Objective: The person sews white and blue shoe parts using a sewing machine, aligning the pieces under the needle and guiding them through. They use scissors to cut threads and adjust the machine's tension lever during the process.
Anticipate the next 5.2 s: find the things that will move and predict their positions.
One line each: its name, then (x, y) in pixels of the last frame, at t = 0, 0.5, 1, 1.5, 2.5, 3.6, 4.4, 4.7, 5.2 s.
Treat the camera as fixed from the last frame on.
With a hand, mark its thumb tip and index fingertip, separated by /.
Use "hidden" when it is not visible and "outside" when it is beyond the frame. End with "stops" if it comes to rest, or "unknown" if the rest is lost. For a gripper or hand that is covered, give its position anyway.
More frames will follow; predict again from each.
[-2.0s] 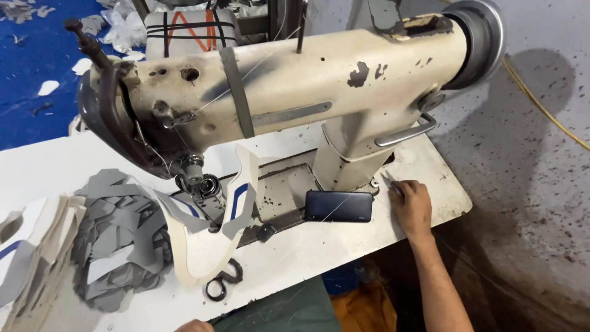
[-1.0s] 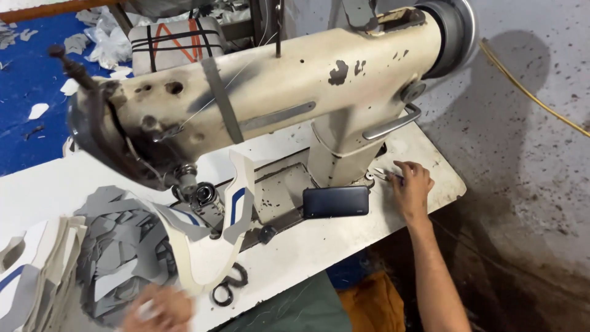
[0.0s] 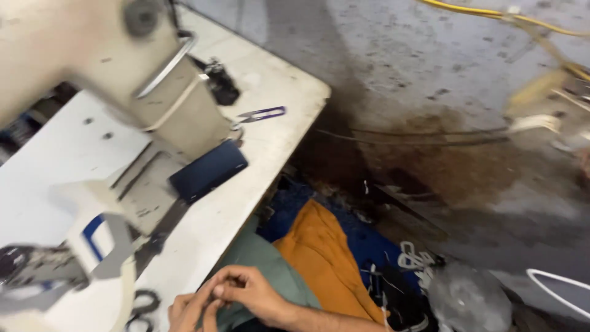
purple thread snips: (261, 115) (261, 115) (261, 115) (261, 115) (261, 115) (132, 237) (211, 190) (234, 176) (141, 201)
small metal bobbin: (218, 291) (174, 236) (63, 214) (35, 231) (82, 200) stops
left hand: (214, 302)/(214, 281) (166, 316)/(156, 292) outside/(147, 323) outside/(150, 325) (85, 281)/(95, 258) outside (111, 314)/(110, 307) (105, 330)/(92, 326) (109, 327)/(98, 325)
right hand: (217, 289)/(212, 289) (181, 248)/(166, 237) (82, 213)/(58, 212) (88, 230)/(36, 243) (183, 275)/(168, 286) (148, 223)/(156, 237) (396, 129)/(390, 143) (246, 184)/(235, 165) (181, 204)/(156, 211)

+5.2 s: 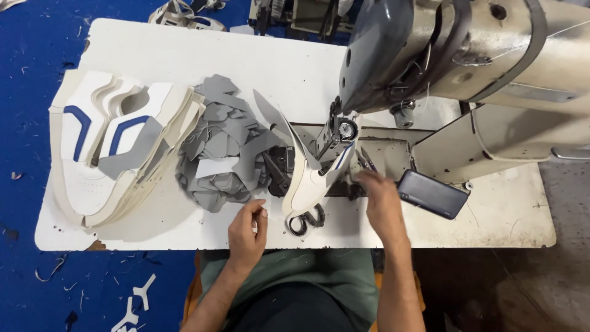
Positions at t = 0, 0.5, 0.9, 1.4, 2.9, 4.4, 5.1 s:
white shoe upper with blue and gray panels: (309, 187) (309, 187) (309, 187) (309, 187) (309, 187) (333, 193) (313, 166)
dark metal bobbin cover cap: (355, 191) (373, 161) (357, 133) (355, 133) (346, 124) (341, 134) hidden
left hand: (264, 211)/(261, 203) (264, 212)/(261, 202) (266, 212)/(262, 202) (266, 213)/(263, 203) (261, 206)/(256, 194) (309, 174)/(304, 159) (324, 133)/(331, 110)
right hand: (374, 189)/(356, 176) (380, 158)/(374, 150) (362, 135)/(360, 121) (363, 136)/(363, 119) (373, 116)/(376, 111) (357, 147)/(355, 144) (366, 141)/(353, 127)

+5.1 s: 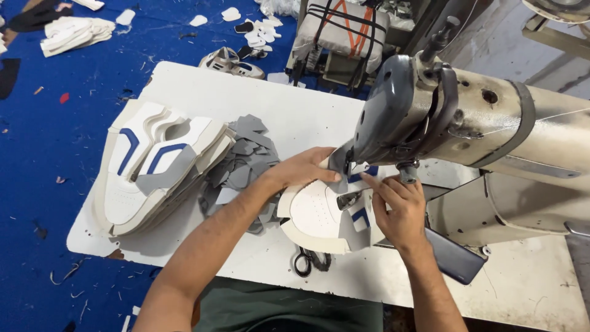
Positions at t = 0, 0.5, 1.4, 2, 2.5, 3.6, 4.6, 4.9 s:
white shoe upper with blue and gray panels: (323, 207) (323, 200) (322, 201) (321, 196) (335, 197) (348, 194) (345, 185) (331, 181)
left hand: (337, 178)/(346, 156) (343, 173)/(351, 158) (341, 169)/(351, 151) (341, 162)/(346, 145) (340, 163)/(346, 143) (330, 172)/(323, 160) (324, 171)/(329, 179) (324, 190)/(331, 196)
right hand: (376, 190)/(365, 176) (373, 192)/(361, 174) (371, 202)/(357, 173) (364, 247)/(371, 224) (374, 235)/(384, 213) (367, 207)/(377, 185) (379, 186)/(385, 169) (375, 206)/(378, 187)

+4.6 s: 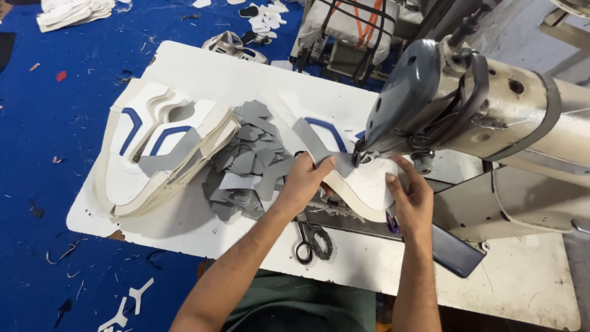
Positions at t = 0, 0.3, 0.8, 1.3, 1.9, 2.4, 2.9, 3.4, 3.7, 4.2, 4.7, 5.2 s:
white shoe upper with blue and gray panels: (355, 172) (342, 168) (341, 159) (348, 140) (337, 135) stops
white shoe upper with blue and gray panels: (147, 148) (147, 148) (147, 148) (147, 148) (146, 135) (261, 223) (331, 232) (333, 229) (326, 220) (327, 218) (327, 216) (327, 221)
gray angled overlay piece: hidden hidden hidden hidden hidden hidden hidden (247, 174) (290, 219) (296, 214) (297, 213) (308, 222)
left hand: (335, 158)/(338, 166) (334, 176)/(339, 183) (334, 166)/(338, 176) (342, 142)/(338, 163) (142, 141)/(93, 133) (223, 215)/(214, 192) (296, 210)/(296, 204) (255, 185)/(250, 178) (291, 236)/(288, 227) (302, 232)/(296, 227) stops
right hand: (389, 175)/(395, 159) (384, 194)/(387, 176) (377, 182)/(382, 166) (392, 170)/(391, 158) (355, 243)/(356, 228) (340, 278)/(333, 265) (330, 256)/(345, 238) (325, 240)/(332, 225) (328, 230)/(327, 219) (331, 230)/(328, 217) (319, 238)/(326, 217) (326, 249)/(336, 220)

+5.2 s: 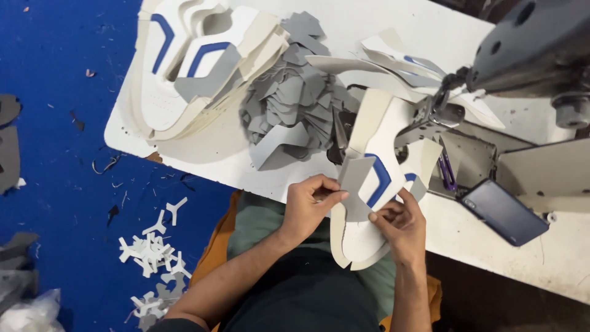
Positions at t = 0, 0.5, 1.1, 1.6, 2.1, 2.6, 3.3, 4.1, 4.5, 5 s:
white shoe upper with blue and gray panels: (383, 189) (377, 191) (375, 192) (375, 192) (373, 191) (374, 193) (371, 195) (378, 195) (401, 210) (368, 169)
gray angled overlay piece: (355, 184) (351, 186) (337, 182) (338, 182) (335, 183) (338, 184) (336, 184) (348, 190) (393, 185) (375, 132)
left hand: (345, 194)/(338, 190) (339, 193)/(330, 177) (355, 210)/(350, 183) (351, 207)/(350, 186) (347, 207)/(342, 191) (350, 210)/(345, 187) (350, 210)/(347, 188) (347, 178)/(353, 176) (403, 188)/(395, 176) (409, 144)/(417, 106)
right hand: (370, 216)/(387, 185) (368, 219)/(385, 189) (375, 214)/(382, 188) (365, 217)/(383, 183) (360, 217)/(379, 185) (361, 219)/(380, 187) (364, 219)/(379, 188) (359, 224)/(389, 191) (509, 235)/(578, 231) (454, 190)/(469, 172)

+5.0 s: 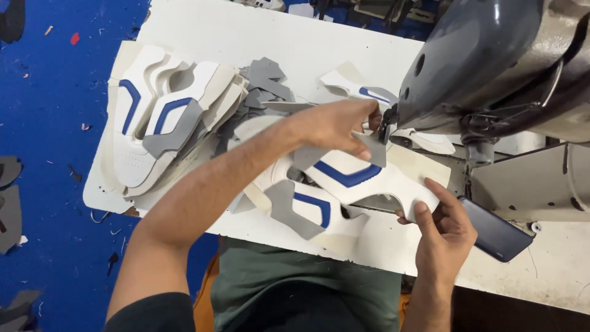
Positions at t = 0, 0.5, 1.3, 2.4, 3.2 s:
white shoe upper with blue and gray panels: (369, 95) (369, 95) (369, 95) (369, 95) (339, 86)
white shoe upper with blue and gray panels: (341, 187) (340, 178) (345, 164) (403, 188) (400, 187)
gray angled overlay piece: (346, 149) (344, 135) (339, 123) (382, 174) (381, 162)
left hand: (368, 162)/(372, 125) (364, 152)/(375, 119) (364, 135)/(374, 110) (378, 151)/(366, 129) (316, 94)/(293, 78)
right hand: (416, 201)/(428, 181) (408, 197)/(420, 179) (416, 173)/(424, 153) (443, 107)/(448, 96) (327, 221)/(337, 195)

